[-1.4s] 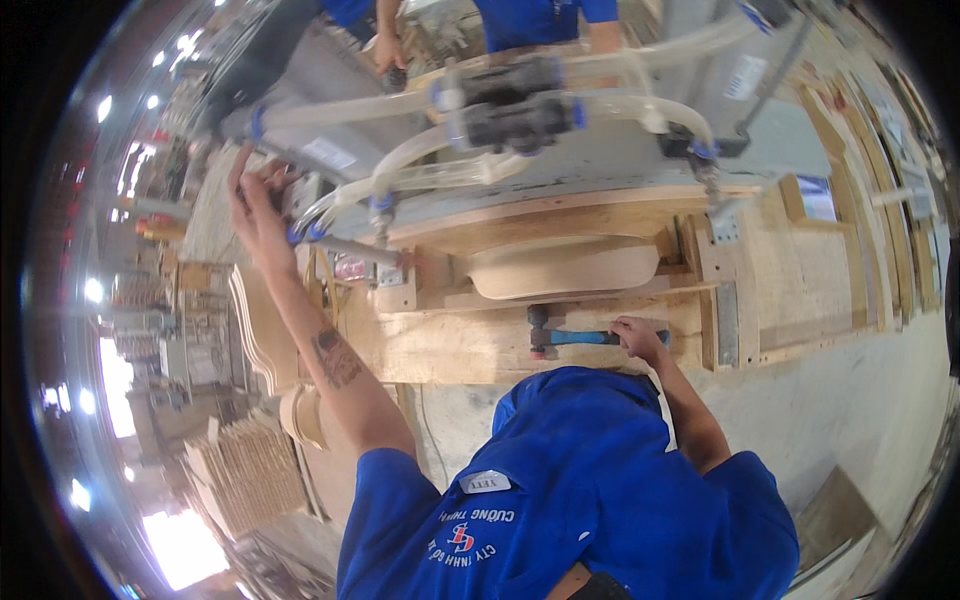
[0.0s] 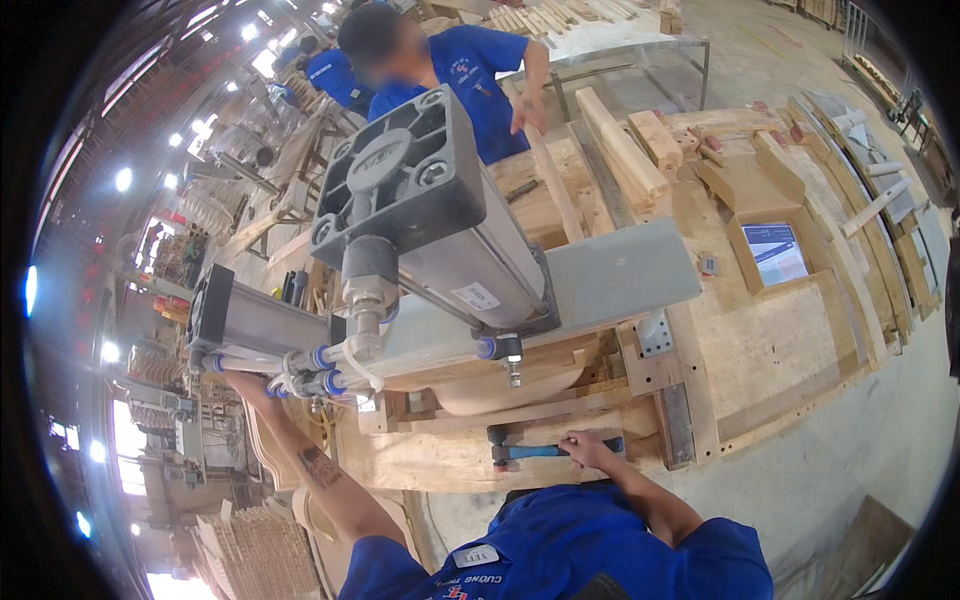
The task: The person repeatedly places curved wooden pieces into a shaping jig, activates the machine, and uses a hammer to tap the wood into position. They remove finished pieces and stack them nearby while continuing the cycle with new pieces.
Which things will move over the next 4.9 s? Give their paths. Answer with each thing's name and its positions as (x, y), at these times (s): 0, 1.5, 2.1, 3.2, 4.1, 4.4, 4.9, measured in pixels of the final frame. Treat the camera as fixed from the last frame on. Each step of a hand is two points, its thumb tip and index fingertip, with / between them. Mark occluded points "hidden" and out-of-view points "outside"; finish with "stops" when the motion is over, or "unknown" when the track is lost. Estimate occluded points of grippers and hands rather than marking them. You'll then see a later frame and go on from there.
blue-handled mallet: (531, 450) (573, 436) (587, 436) (552, 444) stops
curved plywood panel: hidden (240, 441) (240, 441) (253, 421) stops
left hand: (238, 352)/(223, 337) (264, 357)/(253, 339) (278, 419)/(271, 413) (260, 419)/(257, 420) stops
right hand: (558, 443)/(558, 446) (562, 433)/(567, 426) (563, 431)/(568, 424) (543, 438)/(549, 437) stops

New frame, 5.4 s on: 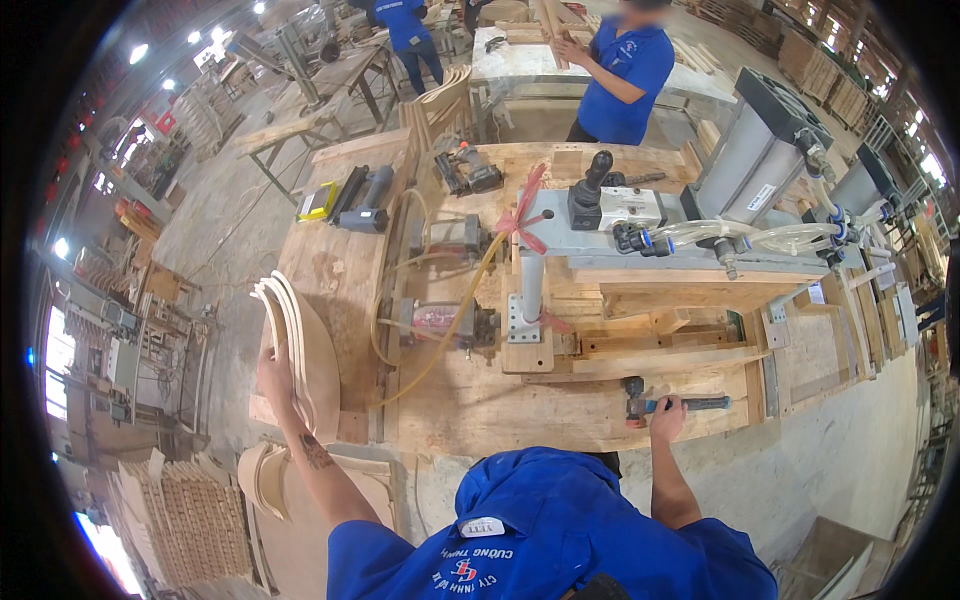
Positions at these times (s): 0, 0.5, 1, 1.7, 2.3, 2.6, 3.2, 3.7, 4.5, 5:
curved plywood panel: (279, 348) (271, 352) (155, 373) (544, 415) (700, 360) (712, 348) (710, 338) (705, 332) (682, 331) (670, 332)
left hand: (284, 339)/(273, 346) (286, 345)/(276, 352) (152, 425)/(158, 419) (493, 529)/(493, 493) (614, 414)/(621, 404) (635, 376)/(639, 366) (649, 369)/(652, 363) (622, 347)/(627, 344) (635, 346)/(647, 347) (639, 350)/(651, 355)
right hand: (665, 395)/(668, 395) (668, 395)/(670, 395) (664, 401)/(665, 396) (664, 463)/(636, 449) (715, 377)/(697, 373) (720, 354)/(703, 353) (721, 350)/(710, 344) (713, 333)/(703, 324) (711, 335)/(703, 333) (708, 341)/(706, 342)

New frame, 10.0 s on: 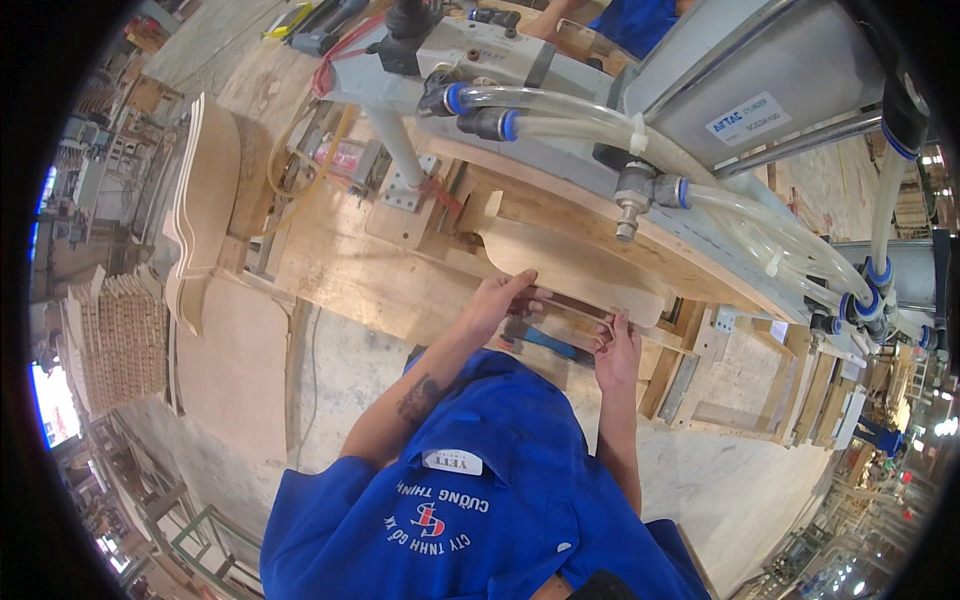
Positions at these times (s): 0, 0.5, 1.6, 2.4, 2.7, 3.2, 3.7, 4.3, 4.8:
blue-handled mallet: (546, 340) (546, 340) (546, 340) (549, 342) (546, 341) (546, 352) (643, 381) (604, 398) (604, 488)
black valve lever: (408, 12) (408, 12) hidden outside outside (401, 1) (424, 6) (370, 20) (347, 17)
left hand: (529, 271)/(544, 289) (520, 258)/(511, 275) outside outside outside outside outside outside outside
right hand: (625, 312)/(618, 315) (630, 309)/(623, 312) (626, 311)/(615, 317) (546, 355)/(559, 337) (549, 352)/(559, 338) (545, 359)/(553, 350) (610, 395)/(630, 386) (595, 412)/(606, 412) (603, 464)/(613, 465)

